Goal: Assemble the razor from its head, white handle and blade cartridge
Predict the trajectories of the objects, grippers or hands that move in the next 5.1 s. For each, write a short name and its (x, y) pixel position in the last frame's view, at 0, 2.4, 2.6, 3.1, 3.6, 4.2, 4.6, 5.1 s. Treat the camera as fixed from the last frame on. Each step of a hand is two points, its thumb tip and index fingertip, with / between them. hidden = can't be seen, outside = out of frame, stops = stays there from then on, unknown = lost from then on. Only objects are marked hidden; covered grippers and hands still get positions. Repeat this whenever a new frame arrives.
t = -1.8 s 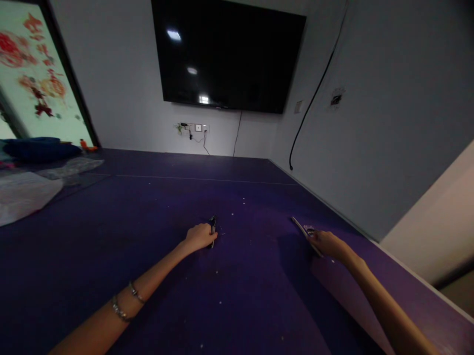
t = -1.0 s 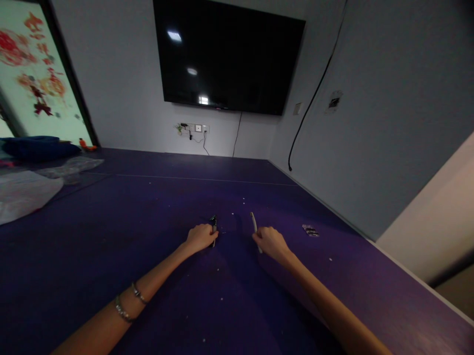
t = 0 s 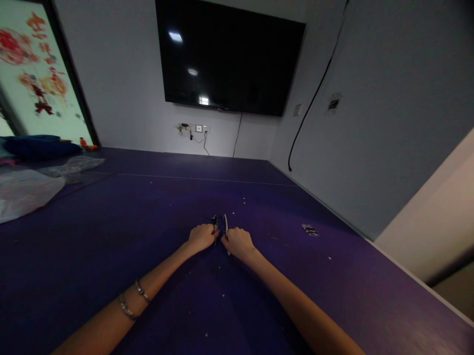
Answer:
clear pack of blade cartridges: (310, 230) hidden (302, 226) (258, 222) (241, 227) stops
left hand: (219, 231)/(213, 236) (208, 223)/(206, 230) (208, 224)/(206, 231) (208, 225)/(207, 231) (209, 225)/(208, 230) (209, 225)/(208, 230) (204, 219)/(203, 225) (186, 217)/(182, 213)

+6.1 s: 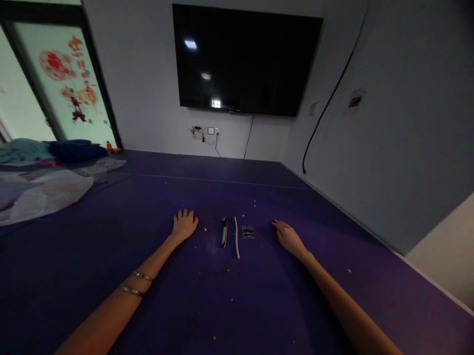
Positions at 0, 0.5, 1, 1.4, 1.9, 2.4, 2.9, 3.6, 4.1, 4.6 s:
black and silver razor: (224, 233) (224, 233) (225, 233) (225, 232) (217, 223) (214, 217) (216, 219) (216, 219) (216, 213) (220, 213)
left hand: (197, 218)/(193, 213) (207, 219)/(206, 216) (229, 227)/(223, 226) (228, 227)/(224, 229) (220, 214)/(220, 220) (216, 211)/(218, 215) (219, 210)/(219, 217) (219, 212)/(218, 218) (218, 204)/(222, 213) (223, 206)/(227, 209)

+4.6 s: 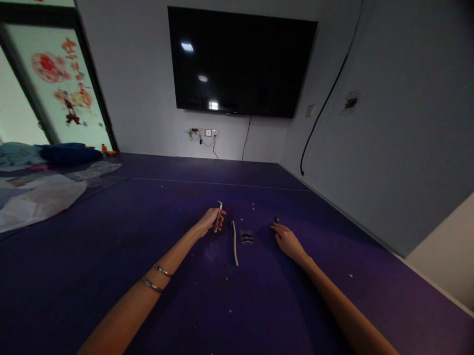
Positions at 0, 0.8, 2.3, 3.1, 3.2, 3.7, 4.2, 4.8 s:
black and silver razor: (218, 218) (229, 216) (228, 216) (230, 218) (232, 218) (227, 218) (229, 218) (232, 219)
white long-handled brush: (235, 244) (235, 244) (258, 207) (254, 214) stops
left hand: (221, 211)/(225, 213) (233, 216)/(230, 213) (235, 224)/(230, 219) (237, 226)/(234, 222) stops
right hand: (277, 234)/(270, 227) (255, 232)/(255, 236) (271, 211)/(265, 209) (267, 214)/(262, 214) stops

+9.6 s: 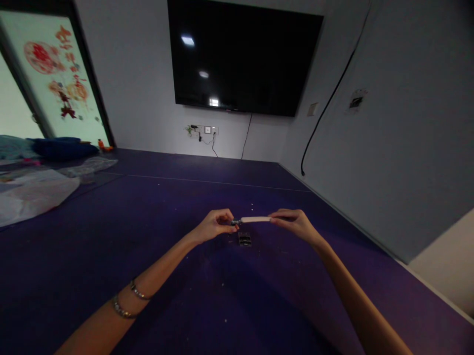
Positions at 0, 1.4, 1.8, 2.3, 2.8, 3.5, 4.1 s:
black and silver razor: (233, 223) (229, 212) (228, 212) (231, 212) (233, 215) (237, 222) (237, 222)
white long-handled brush: (263, 219) (263, 201) (256, 209) (254, 216) stops
left hand: (238, 232)/(234, 226) (234, 216)/(229, 215) (234, 215)/(230, 216) (235, 218)/(230, 219) (237, 219)/(236, 223) (237, 224)/(242, 228) (238, 224)/(242, 229)
right hand: (272, 221)/(267, 220) (266, 210)/(261, 207) (262, 216)/(256, 221) (260, 222)/(260, 229) stops

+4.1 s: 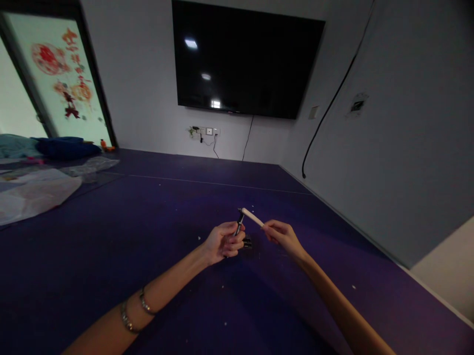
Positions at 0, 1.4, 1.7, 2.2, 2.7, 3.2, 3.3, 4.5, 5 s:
black and silver razor: (238, 224) (232, 216) (231, 216) (231, 217) (232, 218) (231, 218) (229, 218) (234, 223) (233, 225)
white long-handled brush: (256, 220) (252, 233) (253, 232) (251, 238) (250, 240) (242, 246) (257, 226) stops
left hand: (239, 226)/(243, 231) (237, 219)/(239, 215) (237, 220)/(237, 213) (237, 221)/(237, 212) (239, 223)/(238, 215) (236, 221)/(238, 214) (233, 218)/(236, 213) (237, 230)/(245, 222) (237, 231)/(245, 224)
right hand: (265, 226)/(264, 232) (255, 248)/(249, 244) (255, 248)/(251, 246) (255, 251)/(250, 248) (251, 252)/(248, 251) (244, 260)/(239, 257) (259, 238)/(252, 245) (266, 228)/(276, 241) (267, 229)/(277, 241)

